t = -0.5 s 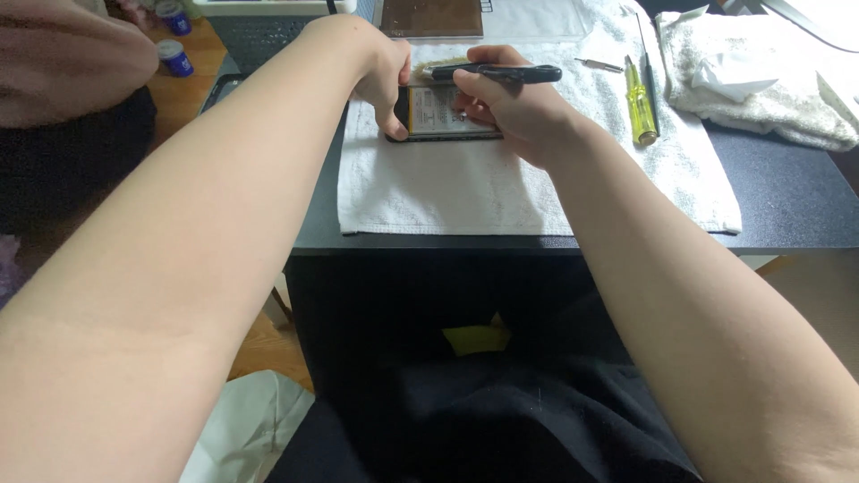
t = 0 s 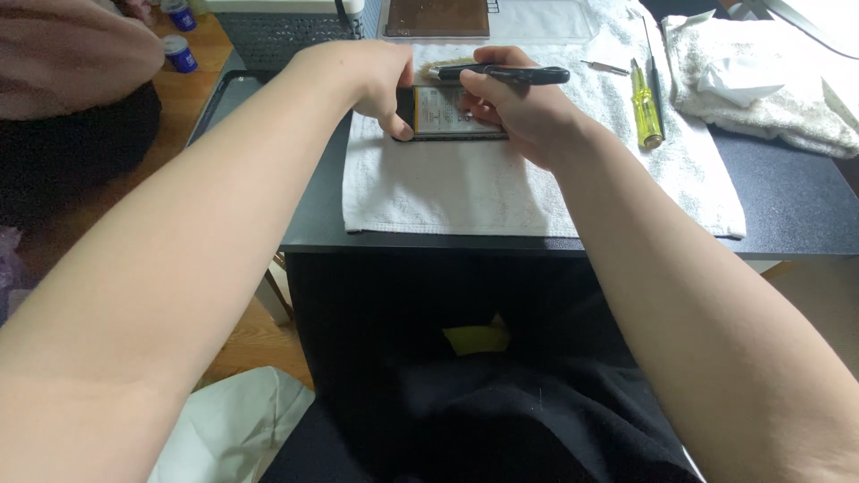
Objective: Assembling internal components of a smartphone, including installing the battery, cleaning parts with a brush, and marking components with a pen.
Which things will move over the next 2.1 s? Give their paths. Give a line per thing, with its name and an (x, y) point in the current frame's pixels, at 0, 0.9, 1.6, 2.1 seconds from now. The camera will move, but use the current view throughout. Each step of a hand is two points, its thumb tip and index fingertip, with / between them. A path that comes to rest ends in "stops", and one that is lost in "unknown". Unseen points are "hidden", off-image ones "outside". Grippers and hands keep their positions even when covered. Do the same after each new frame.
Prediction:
black-handled paintbrush: (493, 74) (506, 69) (445, 47) (485, 49)
left hand: (410, 143)/(401, 86) (408, 110)/(401, 128) (365, 118)/(385, 69) (373, 106)/(394, 88)
right hand: (466, 74)/(473, 60) (476, 35)/(468, 68) (451, 24)/(443, 50) (507, 25)/(493, 43)

